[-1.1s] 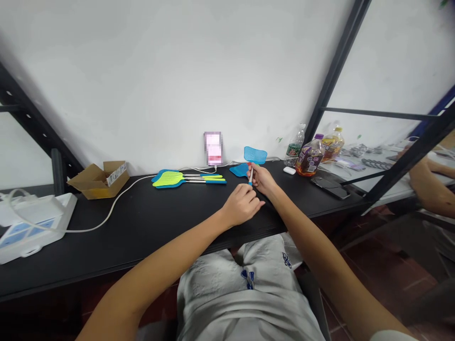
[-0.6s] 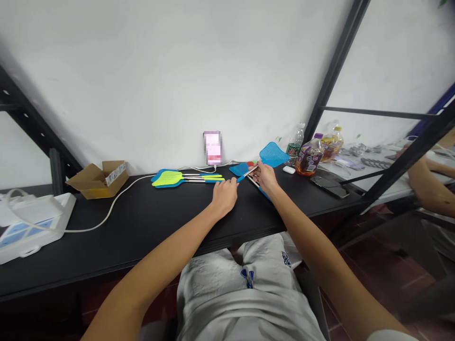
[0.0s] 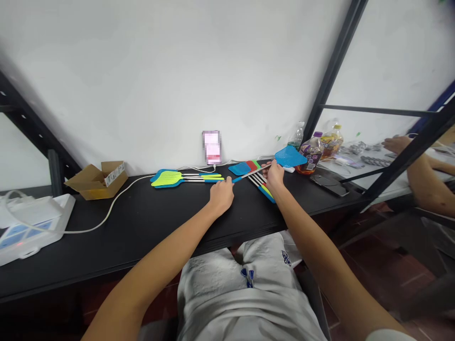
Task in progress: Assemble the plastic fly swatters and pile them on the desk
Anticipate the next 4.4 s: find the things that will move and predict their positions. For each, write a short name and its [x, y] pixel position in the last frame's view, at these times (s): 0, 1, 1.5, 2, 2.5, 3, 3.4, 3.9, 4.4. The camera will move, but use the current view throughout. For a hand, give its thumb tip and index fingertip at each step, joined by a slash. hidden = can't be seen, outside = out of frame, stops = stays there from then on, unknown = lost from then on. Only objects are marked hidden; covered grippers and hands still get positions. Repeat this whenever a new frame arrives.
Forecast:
blue fly swatter: [274, 164] [224, 179] [223, 177] [224, 176] [224, 176] [223, 176] [222, 175] [217, 171] [222, 175]
right hand: [275, 160]/[270, 164] [237, 190]/[242, 190] [237, 188]/[243, 189] [236, 187]/[243, 189] [234, 184]/[243, 189] [233, 182]/[243, 188] [233, 181]/[243, 188] [234, 181]/[243, 187] [234, 184]/[243, 188]

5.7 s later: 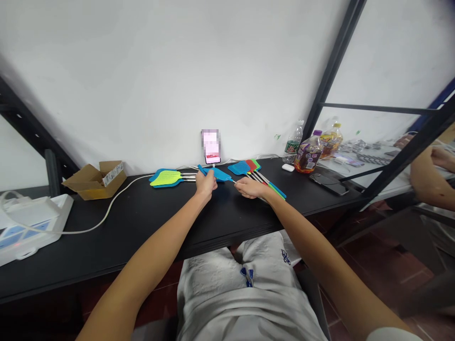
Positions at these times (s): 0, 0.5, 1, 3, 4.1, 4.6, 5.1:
blue fly swatter: [222, 176] [223, 176] [223, 176] [265, 158] [266, 160] [252, 160] [248, 161]
right hand: [233, 187]/[241, 190] [232, 186]/[241, 190] [232, 186]/[241, 191] [254, 157]/[252, 168] unknown

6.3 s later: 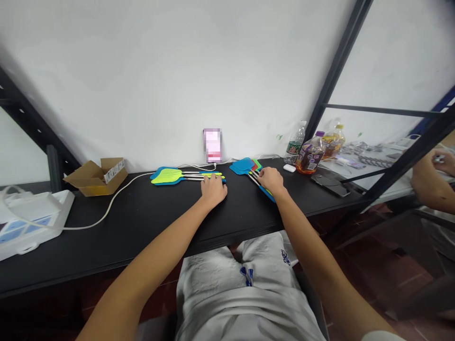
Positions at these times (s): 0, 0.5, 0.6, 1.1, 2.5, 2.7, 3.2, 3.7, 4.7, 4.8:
blue fly swatter head: [166, 184] [167, 183] [167, 183] [168, 191] [272, 146] [278, 150] [258, 160] [247, 167] [240, 171] [240, 171]
metal swatter rod with blue grip: [197, 180] [201, 182] [201, 183] [206, 186] [253, 171] [249, 171] [236, 179] [214, 192] [206, 197] [206, 197]
left hand: [224, 185]/[221, 181] [225, 185]/[223, 182] [225, 185]/[224, 182] [234, 184]/[230, 184] [254, 197]/[247, 201] [244, 187]/[242, 191] [235, 183]/[235, 179] [231, 183]/[231, 182] [229, 182]/[228, 186] [229, 182]/[228, 186]
right hand: [261, 179]/[260, 178] [261, 180]/[260, 178] [261, 180]/[261, 178] [260, 178]/[261, 177] [268, 151]/[258, 159] [265, 153]/[261, 161] [243, 171]/[244, 176] [254, 159]/[256, 166] [247, 172]/[248, 167] [247, 172]/[248, 167]

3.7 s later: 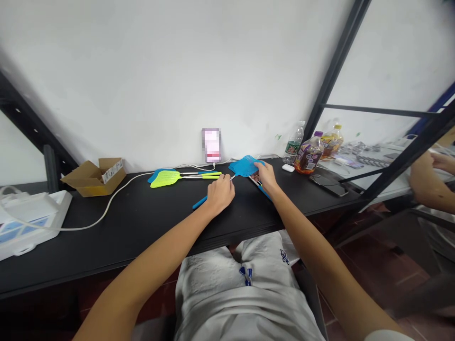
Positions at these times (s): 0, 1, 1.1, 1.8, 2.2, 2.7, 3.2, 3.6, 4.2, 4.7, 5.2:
blue fly swatter head: [246, 167] [239, 171] [239, 171] [241, 177] [237, 184] [239, 188] stops
metal swatter rod with blue grip: [213, 192] [205, 197] [205, 197] [201, 197] [202, 196] [208, 193] [215, 189] [237, 176] [253, 166] [247, 169] [245, 171]
right hand: [253, 159]/[255, 166] [246, 172]/[247, 167] [246, 172]/[247, 167] [249, 171]/[249, 166] [245, 174]/[245, 175] [235, 178]/[236, 183] [239, 172]/[242, 181] [258, 162]/[259, 172] [279, 159]/[274, 166] [272, 159]/[267, 167] [270, 159]/[265, 168]

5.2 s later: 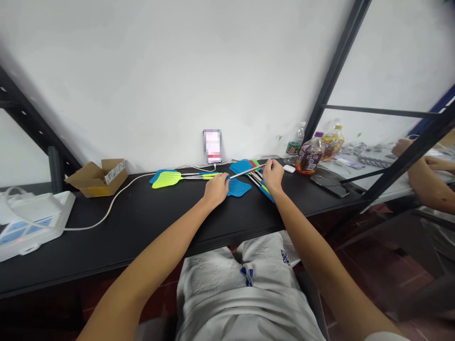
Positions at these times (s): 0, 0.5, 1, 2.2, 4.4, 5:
blue fly swatter head: [238, 189] [238, 189] [238, 189] [238, 189] [238, 186] [234, 166]
metal swatter rod with blue grip: [246, 171] [246, 172] [246, 175] [239, 176] [228, 181] [224, 165]
left hand: [228, 180]/[229, 178] [230, 181]/[232, 178] [238, 182]/[237, 182] [236, 181]/[234, 182] [233, 192]/[223, 191] [236, 174]/[231, 178]
right hand: [270, 160]/[265, 169] [272, 159]/[267, 168] [275, 159]/[270, 167] [256, 162]/[254, 173] [247, 172]/[247, 179] [238, 171]/[244, 187]

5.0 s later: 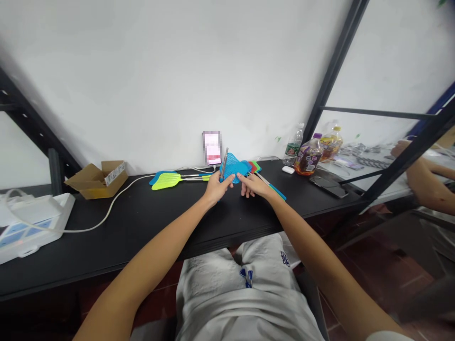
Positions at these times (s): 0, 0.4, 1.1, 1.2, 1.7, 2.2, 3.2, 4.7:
blue fly swatter head: [233, 168] [248, 160] [263, 154] [263, 154] [263, 156] [262, 156] [260, 154] [261, 148]
metal swatter rod with blue grip: [224, 167] [233, 175] [237, 176] [237, 176] [238, 176] [237, 176] [237, 177] [242, 177]
left hand: [235, 175]/[230, 180] [234, 173]/[235, 180] [232, 179]/[233, 187] [232, 178]/[234, 187] [233, 179]/[233, 188] [233, 179]/[233, 188] [235, 179]/[232, 189] [238, 180]/[237, 189]
right hand: [238, 172]/[243, 188] [244, 166]/[243, 173] [256, 158]/[255, 165] [256, 159]/[254, 166] [255, 161]/[257, 167] [253, 161]/[254, 168] [249, 166]/[249, 168] [243, 167]/[242, 174]

